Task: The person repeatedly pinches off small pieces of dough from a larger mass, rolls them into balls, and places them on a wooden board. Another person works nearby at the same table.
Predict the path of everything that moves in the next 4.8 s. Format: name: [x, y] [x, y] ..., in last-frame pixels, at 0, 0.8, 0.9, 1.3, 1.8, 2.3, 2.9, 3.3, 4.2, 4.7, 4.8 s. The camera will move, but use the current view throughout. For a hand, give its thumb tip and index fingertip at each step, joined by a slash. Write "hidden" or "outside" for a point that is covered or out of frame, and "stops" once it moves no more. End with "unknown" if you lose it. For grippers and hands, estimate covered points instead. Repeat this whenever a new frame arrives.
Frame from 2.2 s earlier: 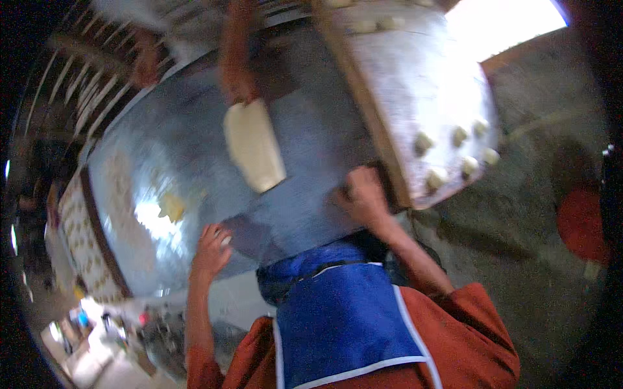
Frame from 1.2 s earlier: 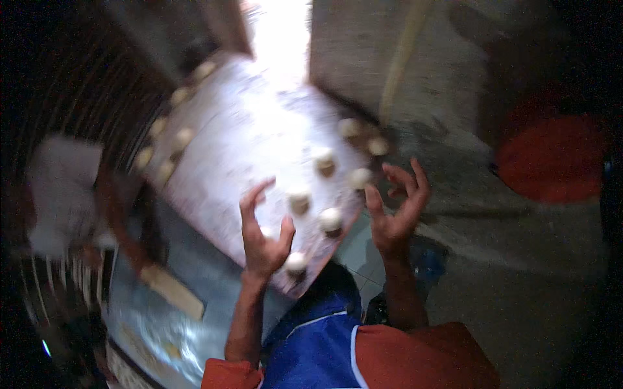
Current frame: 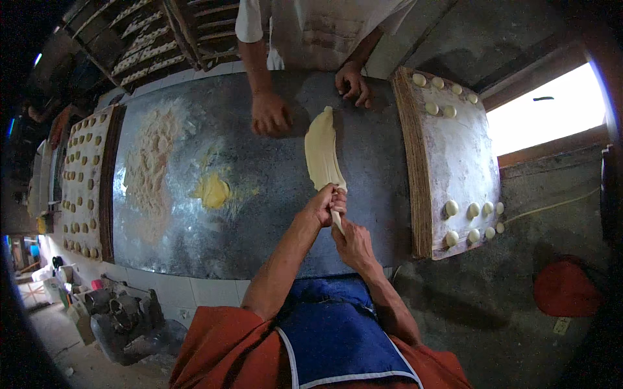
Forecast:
small dough ball: hidden hidden hidden hidden [277, 238] [269, 208] [260, 218] [253, 227] [446, 142] [441, 146] [441, 146]
small dough ball: hidden hidden hidden hidden [359, 241] [365, 211] [377, 227] [401, 220] [488, 187] [446, 177] [446, 177]
left hand: [336, 185]/[337, 190] [344, 245]/[344, 242] [300, 246]/[300, 243] [292, 210]/[279, 204] [284, 231]/[274, 225] [279, 205]/[271, 203] [269, 214]/[263, 213] [263, 228]/[256, 227] [440, 150]/[457, 129] [307, 190]/[299, 171] [278, 205]/[269, 192]
right hand: [332, 230]/[339, 232] [310, 212]/[307, 200] [343, 235]/[341, 220] [338, 220]/[354, 205] [351, 237]/[360, 222] [358, 213]/[368, 206] [358, 225]/[367, 209] [368, 218]/[375, 215] [471, 188]/[506, 177] [433, 196]/[462, 171] [404, 201]/[421, 174]

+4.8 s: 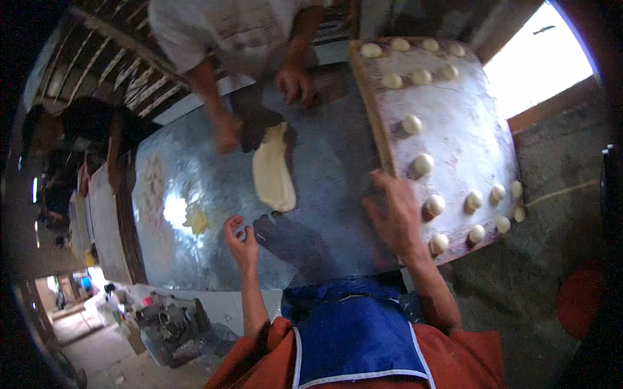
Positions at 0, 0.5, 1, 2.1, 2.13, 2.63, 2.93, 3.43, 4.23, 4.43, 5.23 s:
large slab of dough: [273, 170] [264, 178] [263, 180] [263, 189] [263, 189] [263, 189] [263, 189] [263, 189] [263, 175] [262, 183] [267, 165]
small dough ball: hidden hidden hidden [245, 257] [241, 250] [246, 245] [249, 242] [255, 238] [273, 215] [267, 219] [243, 233]
small dough ball: hidden hidden hidden [335, 255] [333, 248] [338, 234] [341, 227] [321, 235] [347, 229] stops
left hand: [247, 225]/[238, 215] [278, 209]/[292, 213] [282, 195]/[292, 203] [254, 253]/[248, 248] [250, 243]/[243, 238] [263, 223]/[252, 223] [253, 225]/[244, 225] [262, 233]/[252, 232] [277, 217]/[272, 204] [279, 231]/[276, 220] [252, 227]/[244, 227]
right hand: [365, 205]/[374, 171] [287, 230]/[289, 217] [294, 231]/[306, 233] [330, 253]/[330, 243] [329, 240]/[331, 229] [315, 217]/[323, 205] [326, 227]/[330, 215] [324, 232]/[326, 221] [343, 232]/[346, 223] [343, 231]/[347, 223] [336, 229]/[337, 221]

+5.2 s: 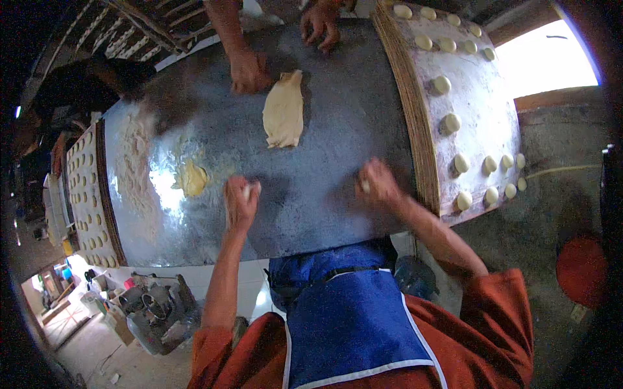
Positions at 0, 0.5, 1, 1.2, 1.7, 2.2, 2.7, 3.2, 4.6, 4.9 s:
large slab of dough: [283, 111] [283, 111] [283, 111] [283, 111] [283, 111] [283, 111] [283, 111] [279, 105] [285, 127] [287, 132]
small dough ball: [247, 192] [269, 191] [250, 207] [260, 202] [245, 214] [482, 99] [470, 93] stops
small dough ball: [365, 185] [369, 191] [374, 198] [375, 197] [379, 194] [484, 153] [481, 128] stops
small dough ball: hidden hidden hidden hidden hidden hidden hidden hidden [319, 191] [278, 219]
left hand: [256, 185]/[248, 185] [278, 188]/[267, 190] [261, 195]/[250, 197] [262, 195]/[254, 197] [248, 222]/[247, 209] [463, 105]/[494, 83] [398, 129]/[401, 83] [291, 138]/[279, 126] [318, 190]/[317, 194] [279, 222]/[275, 212]
right hand: [351, 186]/[354, 176] [340, 182]/[345, 175] [361, 189]/[365, 181] [350, 189]/[356, 181] [372, 194]/[378, 189] [473, 163]/[495, 151] [475, 154]/[521, 148] [318, 162]/[317, 155] [248, 161]/[252, 156] [314, 202]/[312, 192]

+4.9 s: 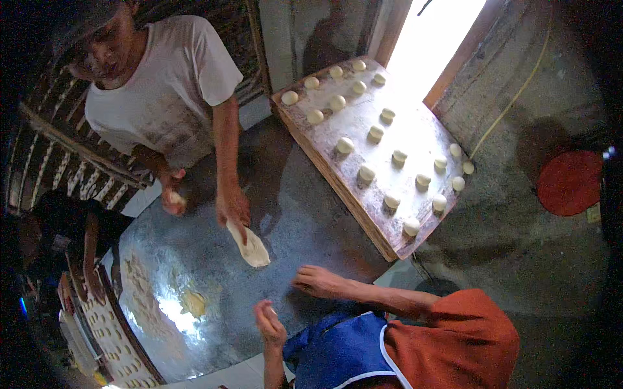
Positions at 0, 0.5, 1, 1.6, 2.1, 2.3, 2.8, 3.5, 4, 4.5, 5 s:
small dough ball: [272, 311] [275, 308] [256, 299] [256, 307] [258, 315] [259, 319] [242, 294] [245, 298] [260, 315] [253, 322] [420, 126]
small dough ball: hidden hidden [332, 254] [325, 262] [308, 314] hidden hidden hidden [324, 272] [386, 219] [467, 130]
left hand: [273, 313]/[267, 307] [279, 303]/[265, 302] [265, 290]/[257, 292] [262, 302]/[252, 296] [262, 277]/[255, 256] [257, 306]/[244, 298] [250, 289]/[243, 293] [249, 295]/[244, 297] [258, 308]/[253, 309] [257, 323]/[258, 316] [415, 141]/[418, 108]
right hand: [296, 287]/[291, 280] [308, 291]/[306, 280] [317, 259]/[320, 248] [316, 264]/[316, 256] [307, 316]/[300, 311] [334, 289]/[330, 271] [309, 257]/[313, 245] [312, 254]/[316, 246] [317, 268]/[318, 256] [333, 265]/[332, 256] [453, 144]/[479, 122]

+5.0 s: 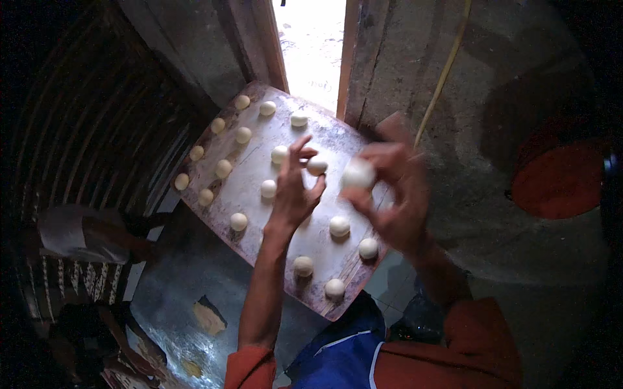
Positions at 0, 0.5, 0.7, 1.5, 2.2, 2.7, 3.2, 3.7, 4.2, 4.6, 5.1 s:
small dough ball: [316, 165] [331, 174] stops
small dough ball: [357, 175] [348, 148] [356, 144] hidden hidden hidden hidden hidden hidden [336, 148] [336, 148]
small dough ball: hidden hidden hidden hidden [298, 327] [295, 307] [295, 301] [313, 310] [305, 317] [336, 175] hidden
left hand: [317, 184]/[304, 144] [261, 285]/[232, 262] [247, 340]/[224, 330] [225, 318]/[220, 310] [227, 317]/[223, 311] [228, 317]/[223, 311] [228, 317]/[223, 312] [227, 318]/[222, 312] [225, 317]/[221, 311] [220, 319]/[217, 311] [220, 329]/[215, 324]
right hand: [339, 206]/[374, 157] [358, 161]/[356, 118] [361, 149]/[349, 134] [243, 319]/[236, 311] [290, 327]/[282, 318] [292, 303]/[292, 300] [291, 301]/[291, 300] [303, 312]/[303, 310] [307, 326]/[302, 316] [319, 202]/[335, 162] [392, 141]/[413, 115]

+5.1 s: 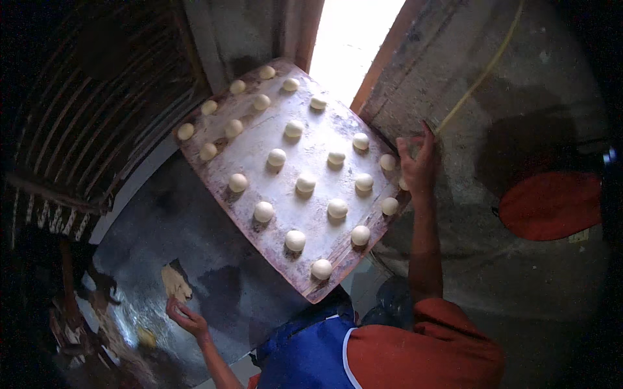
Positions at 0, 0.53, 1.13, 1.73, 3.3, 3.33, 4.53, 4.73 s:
large slab of dough: [175, 283] [175, 283] [175, 283] [175, 283] [199, 292] [197, 292] [175, 327] [175, 327]
floured wooden board: [294, 170] [292, 171] [297, 170] [287, 135] [218, 222] stops
left hand: [183, 302]/[179, 296] [291, 297]/[280, 281] [308, 301]/[286, 279] [286, 265]/[263, 252] [209, 294]/[225, 297] [209, 290]/[222, 293] [230, 355]/[229, 350] [227, 344]/[219, 342]
right hand: [400, 143]/[423, 125] [419, 188]/[418, 187] [414, 186]/[415, 181] [385, 155]/[388, 152] [218, 311]/[228, 314] [219, 313]/[229, 312] [253, 314]/[249, 311] [292, 308]/[288, 298]

